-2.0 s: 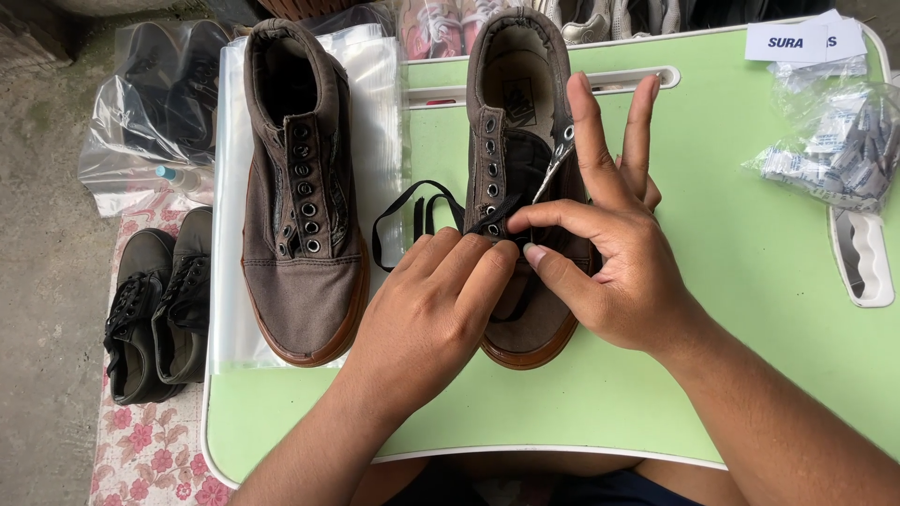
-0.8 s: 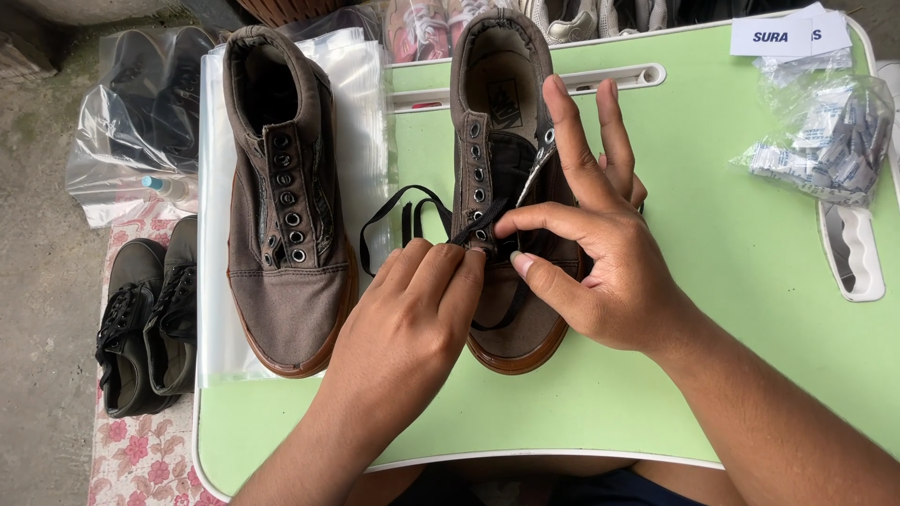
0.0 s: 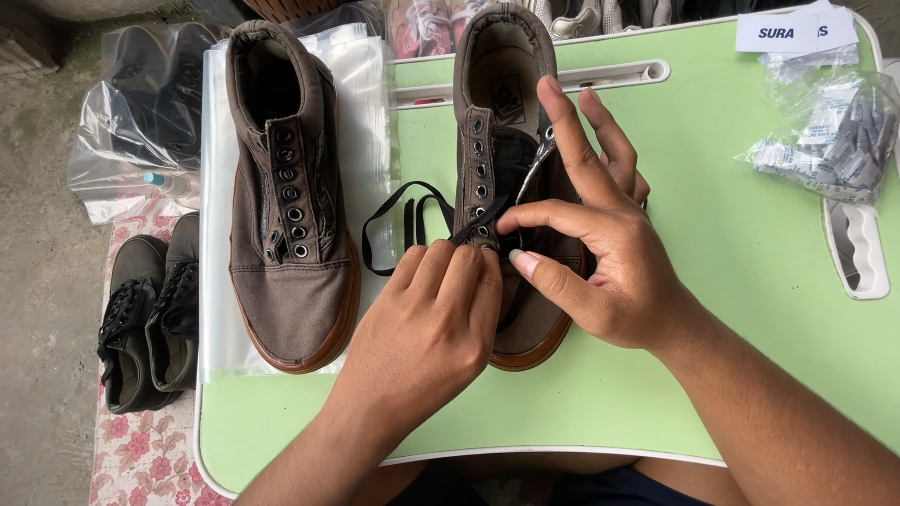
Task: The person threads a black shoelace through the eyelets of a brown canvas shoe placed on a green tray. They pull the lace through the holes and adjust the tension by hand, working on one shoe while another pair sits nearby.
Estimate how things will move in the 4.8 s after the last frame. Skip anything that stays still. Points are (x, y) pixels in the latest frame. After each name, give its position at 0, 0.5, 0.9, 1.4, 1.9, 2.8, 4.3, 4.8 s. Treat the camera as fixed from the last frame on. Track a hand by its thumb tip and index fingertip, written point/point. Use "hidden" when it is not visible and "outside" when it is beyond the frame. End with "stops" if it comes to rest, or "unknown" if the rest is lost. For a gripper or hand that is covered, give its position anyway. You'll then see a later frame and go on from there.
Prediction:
black shoelace: (494, 235) (493, 233) (493, 236) (499, 247) (506, 252) (502, 244) (494, 239) (495, 237)
left hand: (484, 270)/(480, 263) (463, 272)/(480, 257) (465, 261)/(466, 260) (450, 265)/(499, 242) (455, 269)/(489, 269) (488, 265)/(505, 246) (469, 273)/(471, 278) (478, 254)/(468, 280)
right hand: (524, 257)/(501, 243) (526, 258)/(501, 241) (520, 257)/(498, 241) (510, 248)/(498, 239) (533, 239)/(524, 235) (520, 237)/(521, 237) (517, 226)/(519, 244) (551, 247)/(498, 245)

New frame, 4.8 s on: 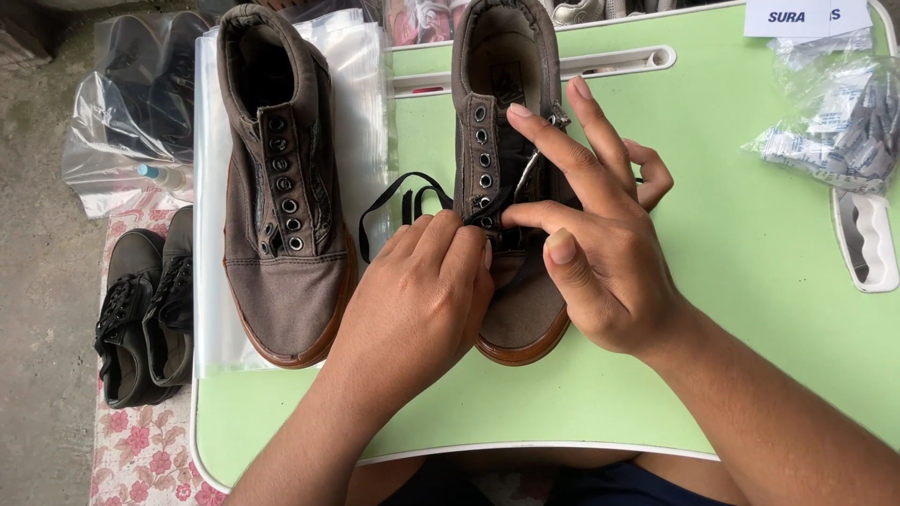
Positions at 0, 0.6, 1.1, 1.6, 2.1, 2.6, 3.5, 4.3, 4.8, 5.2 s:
black shoelace: (495, 229) (491, 231) (490, 235) (493, 237) (495, 242) (493, 238) (502, 229) (510, 251) (511, 228) (501, 224)
left hand: (478, 246)/(467, 273) (479, 249)/(471, 259) (484, 248)/(469, 244) (489, 246)/(467, 253) (498, 258)/(477, 257) (486, 265)/(473, 246) (472, 252)/(467, 254) (481, 231)/(488, 228) (488, 249)/(484, 251) (490, 247)/(495, 229)
right hand: (553, 238)/(498, 237) (559, 241)/(498, 230) (547, 224)/(495, 237) (511, 228)/(523, 247) (512, 233)/(526, 245) (515, 230)/(526, 231) (574, 197)/(550, 206) (600, 209)/(583, 161) (529, 195)/(521, 197) (518, 206)/(513, 206)

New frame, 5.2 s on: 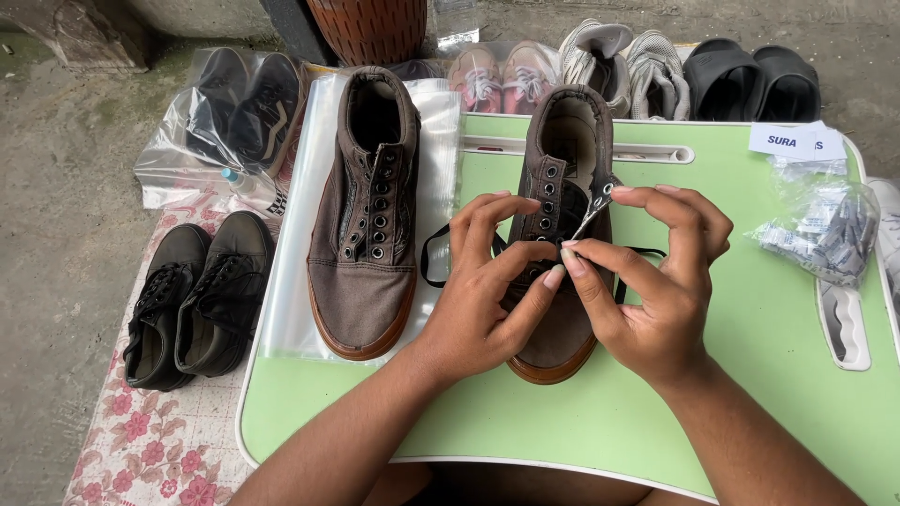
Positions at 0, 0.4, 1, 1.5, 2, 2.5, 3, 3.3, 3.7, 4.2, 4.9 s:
black shoelace: (561, 257) (565, 269) (562, 258) (559, 264) (562, 281) (559, 279) (556, 281) (557, 281) (561, 282) (562, 282) (563, 271)
left hand: (553, 273)/(555, 261) (561, 279)/(559, 273) (552, 274)/(543, 283) (549, 268)/(550, 268) (532, 257)/(541, 265) (532, 255)/(536, 257) (536, 256)/(537, 260) (536, 256)/(537, 260) (546, 263)/(538, 264) (543, 260)/(536, 264) (552, 276)/(553, 276)
right hand: (576, 245)/(570, 246) (590, 256)/(566, 261) (581, 252)/(573, 249) (573, 252)/(567, 249) (631, 219)/(624, 220) (641, 206)/(629, 205) (640, 199)/(631, 206) (642, 200)/(645, 203) (615, 231)/(609, 229) (628, 223)/(651, 220) (572, 269)/(574, 265)

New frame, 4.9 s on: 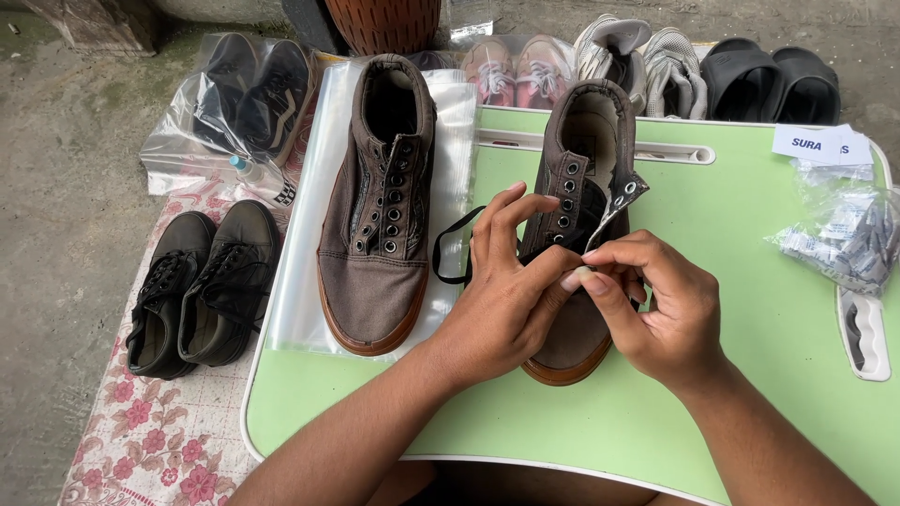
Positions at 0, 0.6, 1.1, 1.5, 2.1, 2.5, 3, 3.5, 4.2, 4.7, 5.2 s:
black shoelace: (582, 270) (607, 266) (590, 277) (595, 272) (590, 271) (593, 261) (617, 264) (583, 282) (587, 274) (584, 274) (579, 267)
left hand: (572, 275)/(572, 275) (580, 275)/(577, 276) (581, 287)/(586, 232) (579, 284)/(572, 285) (575, 276)/(568, 278) (559, 258)/(553, 257) (579, 270)/(571, 264) (581, 296)/(593, 275) (566, 274)/(561, 275) (571, 280)/(561, 285) (561, 272)/(558, 275)
right hand: (591, 268)/(594, 265) (743, 238)/(734, 251) (610, 266)/(609, 266) (617, 254)/(620, 264) (605, 257)/(596, 275) (660, 246)/(651, 266) (863, 249)/(811, 238) (595, 282)/(590, 286) (607, 264)/(606, 268) (599, 265)/(605, 271) (596, 260)/(584, 269)

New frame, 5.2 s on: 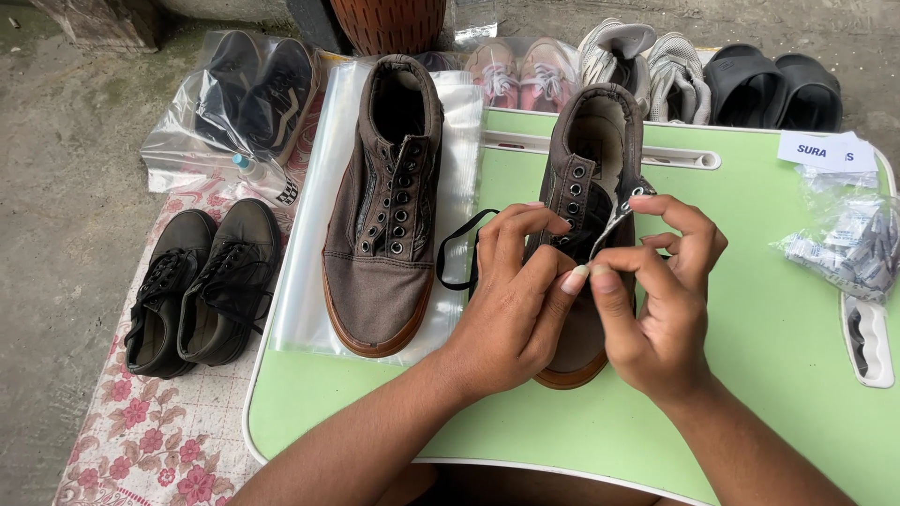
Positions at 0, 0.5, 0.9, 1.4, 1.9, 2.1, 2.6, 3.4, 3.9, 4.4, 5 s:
black shoelace: (588, 271) (587, 265) (607, 273) (602, 286) (604, 264) (598, 267) (607, 287) (597, 283) (610, 287) (589, 285) (585, 267)
left hand: (571, 277)/(567, 279) (575, 282)/(565, 288) (584, 279)/(577, 280) (582, 300)/(591, 257) (556, 265)/(554, 279) (570, 273)/(568, 275) (581, 279)/(576, 277) (581, 279)/(575, 275) (578, 275)/(576, 275) (591, 295)/(583, 291) (578, 281)/(571, 277)
right hand: (605, 265)/(591, 274) (602, 268)/(585, 252) (664, 259)/(654, 266) (626, 276)/(621, 278) (715, 246)/(695, 262) (634, 273)/(632, 217) (687, 237)/(680, 242) (618, 274)/(609, 283) (724, 269)/(705, 270) (600, 282)/(598, 288) (609, 275)/(586, 260)

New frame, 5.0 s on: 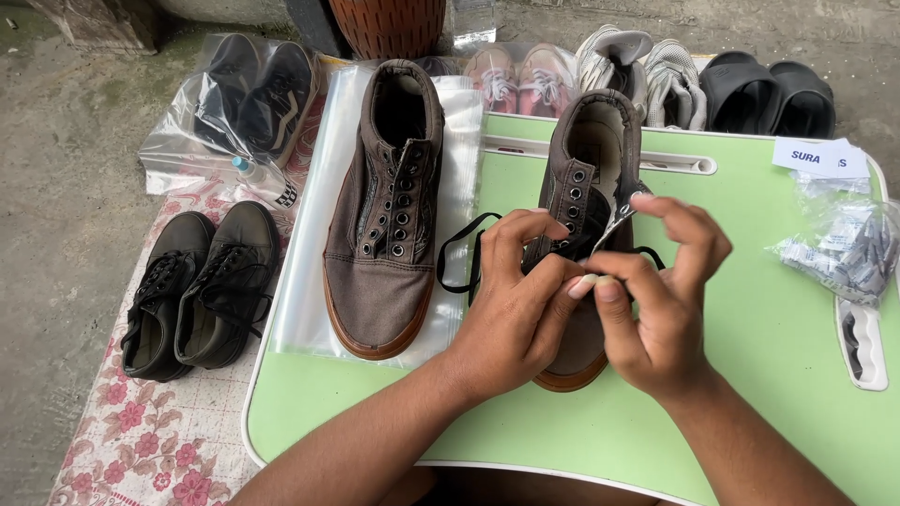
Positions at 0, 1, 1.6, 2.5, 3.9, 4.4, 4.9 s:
black shoelace: (585, 270) (599, 277) (615, 277) (614, 285) (600, 265) (598, 280) (588, 274)
left hand: (579, 283)/(571, 280) (575, 278)/(568, 285) (585, 285)/(573, 289) (580, 280)/(575, 280) (549, 265)/(549, 283) (576, 282)/(570, 293) (573, 279)/(568, 288)
right hand: (609, 278)/(585, 263) (633, 262)/(624, 276) (699, 262)/(683, 270) (662, 272)/(647, 275) (662, 252)/(645, 268) (628, 266)/(620, 277) (610, 270)/(597, 269)

